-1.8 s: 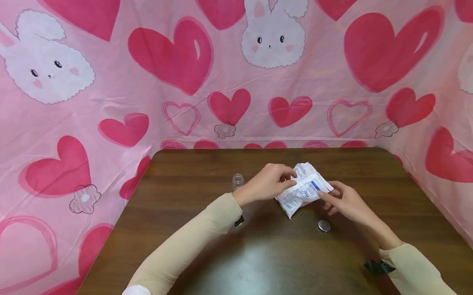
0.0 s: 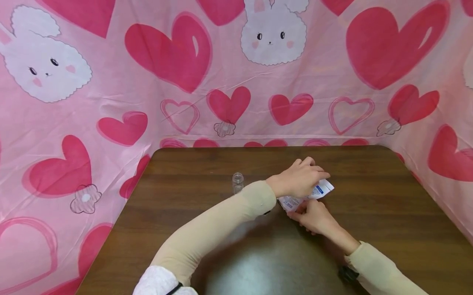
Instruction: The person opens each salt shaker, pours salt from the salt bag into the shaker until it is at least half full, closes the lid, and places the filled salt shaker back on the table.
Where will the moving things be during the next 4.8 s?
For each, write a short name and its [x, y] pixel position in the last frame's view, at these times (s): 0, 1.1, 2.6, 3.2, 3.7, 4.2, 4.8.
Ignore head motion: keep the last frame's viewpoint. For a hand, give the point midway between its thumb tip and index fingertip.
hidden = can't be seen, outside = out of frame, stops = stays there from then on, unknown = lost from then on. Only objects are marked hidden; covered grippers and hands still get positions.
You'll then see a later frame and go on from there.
white and blue salt bag: [303, 193] [296, 190] [290, 178] [294, 170] [297, 161] [295, 165] [294, 166]
left hand: [326, 182] [313, 180] [293, 164] [296, 154] [298, 146] stops
right hand: [294, 219] [296, 216] [305, 194] [295, 197] [284, 189] stops

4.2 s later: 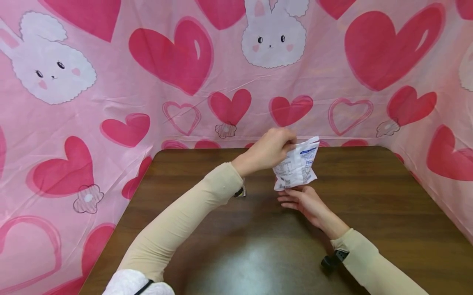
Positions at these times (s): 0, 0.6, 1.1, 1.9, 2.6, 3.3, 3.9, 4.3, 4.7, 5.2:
white and blue salt bag: [296, 165] [295, 166] [295, 163] [293, 163] [292, 161] [289, 158] [288, 152] [283, 149] [280, 149] [278, 151]
left hand: [297, 148] [297, 148] [296, 145] [291, 150] [280, 150] [274, 145] [269, 140] [263, 138] [260, 139] [254, 144]
right hand: [285, 190] [285, 188] [287, 179] [288, 178] [288, 178] [286, 177] [285, 174] [283, 171] stops

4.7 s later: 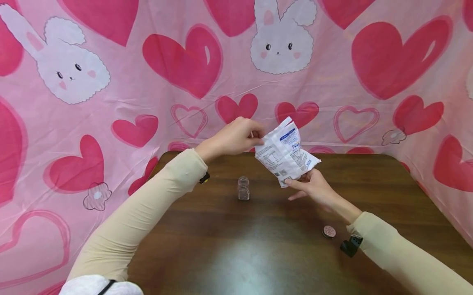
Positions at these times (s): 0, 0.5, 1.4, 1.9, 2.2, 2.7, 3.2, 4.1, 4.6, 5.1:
white and blue salt bag: [285, 153] [283, 155] [277, 158] [273, 159] [273, 159] [271, 161] [269, 163] [266, 166] stops
left hand: [265, 143] [260, 147] [255, 151] [251, 154] [249, 157] [246, 161] [243, 165] [242, 170] stops
right hand: [286, 175] [285, 175] [280, 177] [279, 177] [278, 176] [278, 179] stops

